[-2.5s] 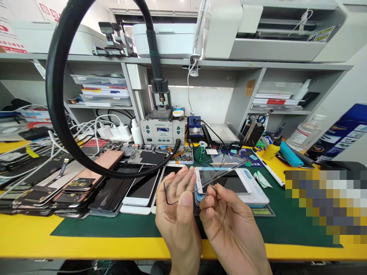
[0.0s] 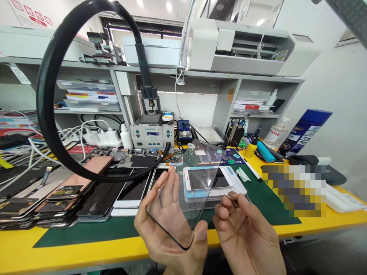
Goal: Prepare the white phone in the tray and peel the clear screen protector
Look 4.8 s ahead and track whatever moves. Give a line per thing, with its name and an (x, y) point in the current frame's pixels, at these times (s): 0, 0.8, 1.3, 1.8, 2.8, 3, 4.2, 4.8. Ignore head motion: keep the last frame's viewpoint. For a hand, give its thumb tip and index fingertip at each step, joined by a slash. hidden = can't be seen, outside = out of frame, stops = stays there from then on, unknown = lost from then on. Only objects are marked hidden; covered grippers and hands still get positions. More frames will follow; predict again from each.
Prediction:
clear black-edged screen protector: (186, 192) (182, 185) (182, 180) (180, 188) (174, 189) (172, 190) (166, 188) (180, 155)
metal tweezers: (233, 199) (234, 201) (315, 227) (298, 209) (280, 175) (277, 170) (231, 168) hidden
left hand: (207, 214)/(160, 192) (179, 202)/(158, 183) (182, 190)/(162, 178) (175, 195)/(164, 189) (162, 195)/(156, 193) (163, 196)/(157, 193) (162, 198)/(153, 190) (176, 153)/(167, 149)
right hand: (237, 198)/(235, 197) (242, 200)/(236, 197) (283, 202)/(274, 201) (278, 197)/(275, 190) (257, 170)/(257, 171) (258, 164)/(255, 166) (240, 172)/(223, 163) (242, 173)/(244, 176)

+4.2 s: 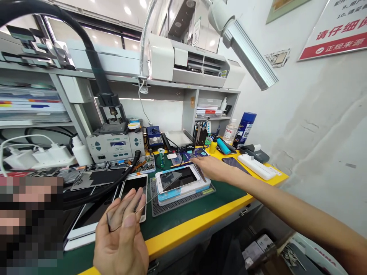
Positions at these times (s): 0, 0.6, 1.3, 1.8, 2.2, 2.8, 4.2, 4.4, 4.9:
clear black-edged screen protector: (135, 196) (146, 160) (146, 156) (157, 165) (167, 166) (147, 162) (151, 164) stops
small white and green wipe: hidden (208, 167) (187, 157) (179, 156) (174, 153) (177, 155) (177, 148) (177, 145) (166, 151)
left hand: (130, 207)/(120, 202) (141, 159)/(131, 157) (155, 171)/(115, 157) (175, 176)/(140, 158) (158, 158)/(161, 159) (155, 163)/(156, 164) (161, 162)/(159, 166) (162, 162)/(160, 167) (162, 164)/(162, 169)
right hand: (205, 167)/(192, 162) (207, 167)/(209, 169) (189, 153)/(186, 150) (181, 142)/(173, 154) (171, 152)/(176, 159) (177, 152)/(172, 146) (179, 149)/(175, 140) (179, 143)/(175, 137) (167, 147)/(161, 141)

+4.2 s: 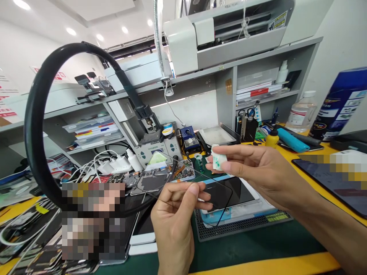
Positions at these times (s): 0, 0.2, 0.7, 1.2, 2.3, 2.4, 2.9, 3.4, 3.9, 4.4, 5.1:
small white and green wipe: (218, 160) (217, 157) (203, 168) (202, 178) (218, 186) (219, 187) (211, 182) (222, 161) (219, 162) (214, 183) (214, 186)
left hand: (199, 185)/(196, 190) (199, 185)/(198, 190) (201, 189)/(201, 194) (200, 190)/(199, 193) (186, 192)/(186, 193) (185, 192)/(186, 195) (184, 186)/(185, 190) (192, 185)/(190, 189) (195, 188)/(192, 192) (199, 192)/(197, 195) (199, 193)/(198, 195)
right hand: (222, 165)/(213, 149) (221, 157)/(213, 145) (203, 166)/(194, 154) (198, 174)/(191, 168) (218, 190)/(207, 175) (218, 190)/(207, 177) (214, 184)/(204, 184) (225, 152)/(217, 162) (223, 170)/(212, 160) (219, 184)/(210, 183) (218, 185)/(213, 196)

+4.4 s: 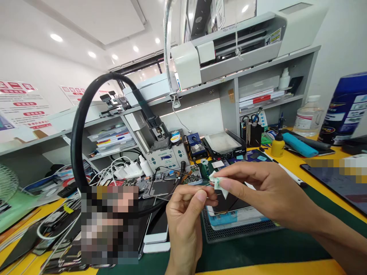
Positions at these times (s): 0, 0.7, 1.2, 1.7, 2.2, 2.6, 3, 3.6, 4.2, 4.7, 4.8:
clear black-edged screen protector: (195, 192) (196, 190) (192, 192) (189, 196) (192, 188) (195, 191) (199, 194) (197, 193) (230, 202) (228, 205) (227, 206)
metal tweezers: hidden hidden hidden hidden hidden hidden hidden (255, 174) (272, 162) (279, 163) (282, 165)
small white and green wipe: (218, 184) (218, 187) (227, 191) (223, 194) (259, 138) (279, 173) (283, 191) stops
left hand: (204, 191)/(203, 194) (205, 192)/(204, 194) (195, 194)/(196, 196) (195, 200)/(193, 199) (191, 188)/(189, 192) (193, 186)/(192, 189) (197, 190)/(196, 193) (201, 188)/(202, 191) (239, 201)/(225, 185) (232, 194)/(210, 180) (230, 193)/(209, 180)
right hand: (222, 184)/(214, 184) (221, 185)/(217, 195) (230, 191)/(227, 197) (233, 206)/(226, 197) (263, 139)/(258, 143) (283, 171)/(275, 171) (275, 173)/(270, 175) (247, 172)/(252, 179) (264, 152)/(258, 155) (269, 153)/(263, 145) (273, 155)/(265, 149)

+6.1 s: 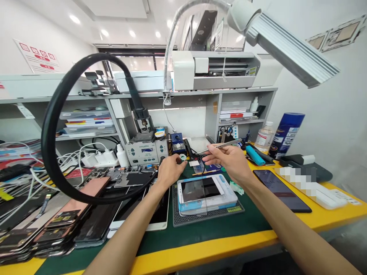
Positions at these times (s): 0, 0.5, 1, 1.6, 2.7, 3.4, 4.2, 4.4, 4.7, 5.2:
metal tweezers: (222, 145) (222, 147) (228, 150) (230, 151) (230, 152) (229, 151) (238, 144) stops
small green and white spool: (182, 159) (185, 158) (193, 163) (194, 163) (194, 163) (193, 163) (182, 151) (183, 154) stops
left hand: (186, 161)/(182, 163) (188, 161)/(187, 160) (194, 169)/(194, 164) (194, 169)/(196, 164) (195, 170)/(195, 168) (196, 169)/(196, 168) (186, 154)/(183, 158) (187, 157)/(183, 159) (185, 159)/(181, 159) (186, 158)/(182, 156)
right hand: (208, 147)/(207, 150) (204, 149)/(204, 150) (207, 154)/(203, 155) (208, 155)/(203, 156) (208, 156)/(205, 158) (212, 154)/(209, 156) (224, 143)/(220, 145) (224, 142)/(220, 145) stops

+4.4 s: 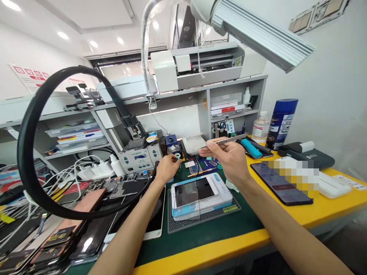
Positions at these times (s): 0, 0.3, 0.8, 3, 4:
clear black-edged screen protector: (188, 201) (188, 201) (188, 201) hidden (146, 182)
metal tweezers: (224, 141) (224, 141) (224, 141) (208, 148) (203, 152)
right hand: (207, 141)/(205, 145) (208, 142)/(206, 145) (209, 140)/(207, 144) (202, 147)/(201, 153) (198, 152)/(197, 153)

